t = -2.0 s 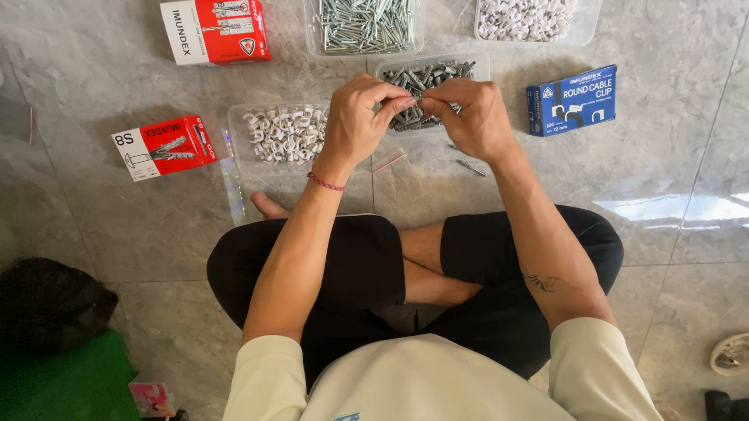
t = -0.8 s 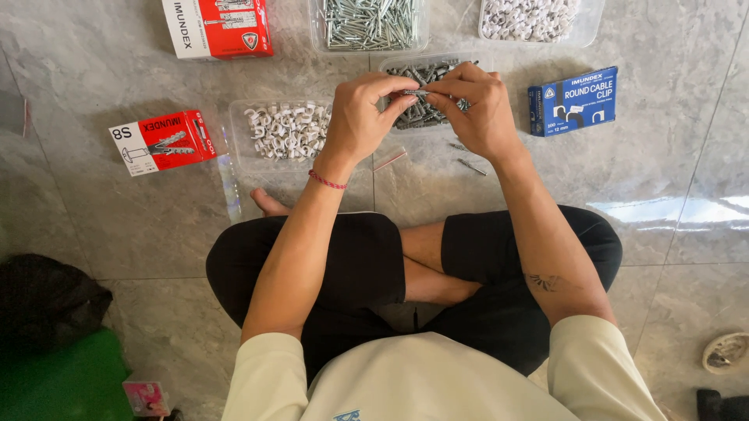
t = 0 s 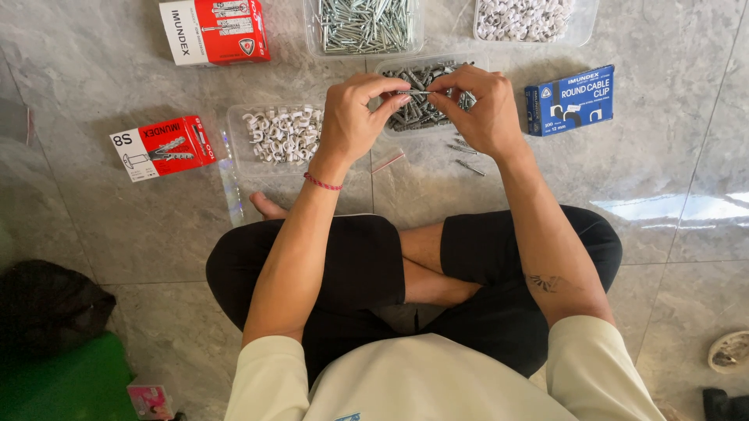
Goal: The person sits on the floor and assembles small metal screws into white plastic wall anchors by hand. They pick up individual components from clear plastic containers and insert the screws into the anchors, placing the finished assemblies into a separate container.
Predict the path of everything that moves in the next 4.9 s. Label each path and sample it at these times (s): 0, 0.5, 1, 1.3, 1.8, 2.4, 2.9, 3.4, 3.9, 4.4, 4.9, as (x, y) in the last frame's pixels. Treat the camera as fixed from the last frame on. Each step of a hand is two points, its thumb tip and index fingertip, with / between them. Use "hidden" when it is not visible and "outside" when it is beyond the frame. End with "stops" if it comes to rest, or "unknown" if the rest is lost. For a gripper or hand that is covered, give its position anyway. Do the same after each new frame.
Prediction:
gray plastic wall anchor: (405, 92) (412, 100) (413, 105) (415, 112) (412, 115) (418, 119) (421, 114) (420, 116) (416, 109) (410, 114) (424, 123)
silver metal screw: (423, 92) (425, 100) (426, 105) (427, 112) (425, 115) (431, 120) (430, 113) (427, 116) hidden hidden hidden
left hand: (410, 98)/(408, 87) (414, 107)/(413, 97) (413, 109)/(410, 100) (418, 116)/(411, 112) (415, 120)/(410, 115) (418, 121)/(412, 119) (419, 115)/(413, 119) (417, 117)/(412, 129) (414, 106)/(402, 135) (411, 108)/(404, 138) (428, 120)/(410, 143)
right hand: (429, 95)/(429, 91) (430, 98)/(429, 100) (431, 103)/(431, 111) (437, 107)/(440, 119) (429, 116)/(432, 120) (439, 129)/(434, 121) (432, 111)/(427, 109) (433, 112)/(425, 116) (435, 108)/(419, 115) (427, 117)/(416, 120) (427, 128)/(428, 123)

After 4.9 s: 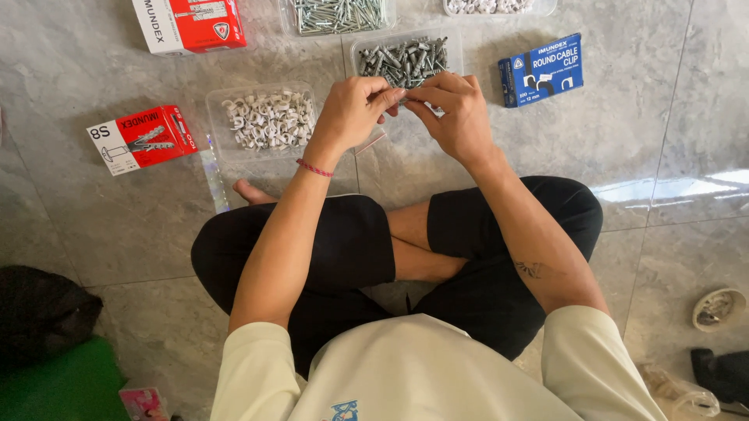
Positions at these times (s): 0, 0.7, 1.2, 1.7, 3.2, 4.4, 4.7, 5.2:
gray plastic wall anchor: (404, 95) (445, 96) (446, 109) (445, 110) (445, 110) hidden hidden hidden
left hand: (406, 90)/(391, 116) (386, 103)/(384, 102) (367, 161)/(356, 156) (373, 141)/(367, 140) (423, 139)/(421, 143) (379, 59)/(379, 51) (377, 55)/(377, 50) (377, 62)/(380, 52)
right hand: (407, 101)/(407, 95) (444, 98)/(445, 93) (465, 129)/(464, 133) (462, 122)/(460, 124) (458, 67)/(459, 69) (430, 77)/(429, 78) (431, 74)/(429, 71) (422, 78)/(425, 78)

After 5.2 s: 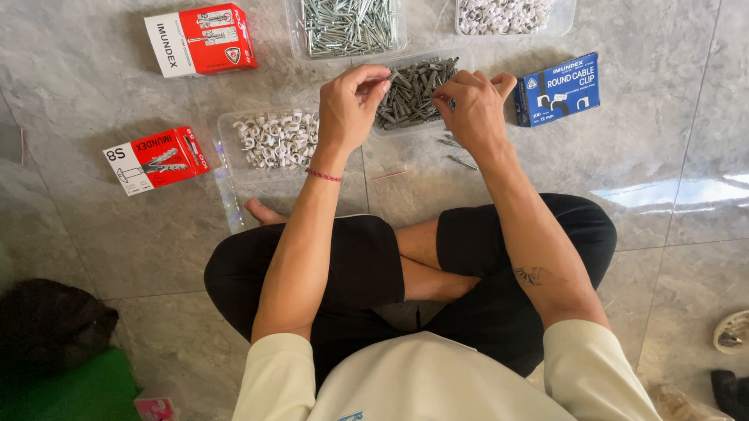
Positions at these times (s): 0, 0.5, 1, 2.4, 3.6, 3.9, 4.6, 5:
gray plastic wall anchor: (387, 75) (385, 74) (384, 69) (406, 89) (406, 87) (404, 89) (398, 84) (395, 83)
silver metal screw: hidden hidden hidden (416, 92) (426, 82) (428, 87) (445, 69) (433, 81)
left hand: (387, 84)/(390, 74) (385, 80)/(386, 70) (381, 76)/(386, 64) (410, 88)/(412, 85) (407, 91)/(405, 89) (408, 96)/(405, 85) (398, 87)/(397, 80) (395, 86)/(392, 85)
right hand: (433, 97)/(436, 97) (439, 88)/(437, 80) (423, 83)/(425, 86) (420, 97)/(412, 92) (425, 86)/(423, 79) (423, 90)/(422, 83) (446, 74)/(447, 65) (408, 101)/(413, 97)

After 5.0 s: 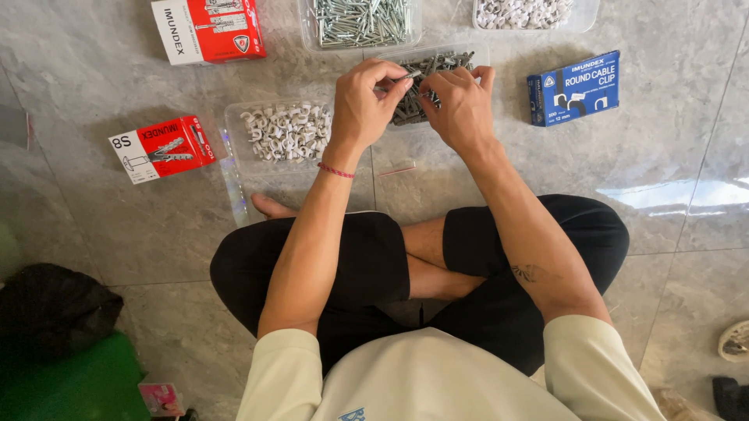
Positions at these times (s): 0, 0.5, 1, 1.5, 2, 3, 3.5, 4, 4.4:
silver metal screw: (448, 75) (435, 87) (424, 96) (428, 87) (432, 75) (418, 83) (418, 81) (419, 80) (428, 67)
right hand: (420, 95)/(426, 91) (424, 91)/(430, 89) (424, 92)/(430, 94) (419, 92)/(428, 96) (422, 84)/(437, 79) (416, 96)/(424, 90) (415, 93)/(421, 80) (414, 89)/(419, 64) (429, 79)/(432, 70)

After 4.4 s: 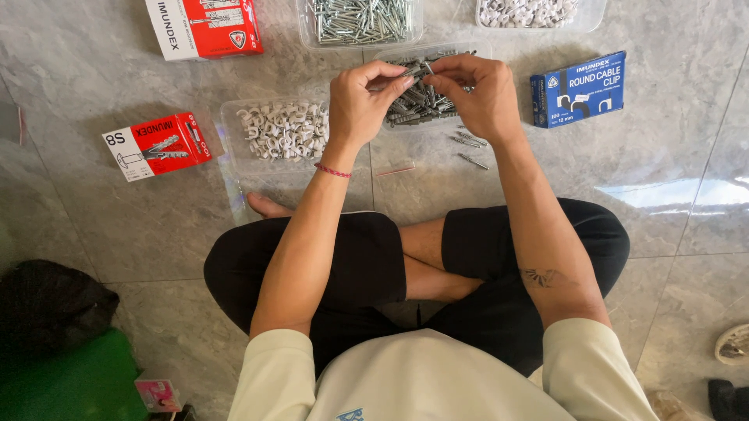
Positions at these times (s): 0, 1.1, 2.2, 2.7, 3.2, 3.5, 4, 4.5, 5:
gray plastic wall anchor: (411, 72) (418, 88) (410, 90) (412, 83) (410, 78) (405, 77) (414, 77) stops
silver metal screw: (427, 68) (429, 88) hidden hidden (423, 78) (435, 74) (437, 69) (432, 67) (426, 77)
left hand: (413, 80)/(408, 74) (416, 94)/(418, 82) (413, 91)/(401, 103) (413, 81)/(394, 100) (411, 84)/(410, 73) (407, 83)/(405, 72) (419, 83)/(417, 75) stops
right hand: (428, 80)/(431, 71) (434, 86)/(433, 80) (433, 87)/(420, 90) (423, 90)/(418, 91) (431, 81)/(429, 75) (431, 86)/(434, 67) (448, 61)/(441, 44) (448, 60)/(443, 42) (434, 72)/(426, 58)

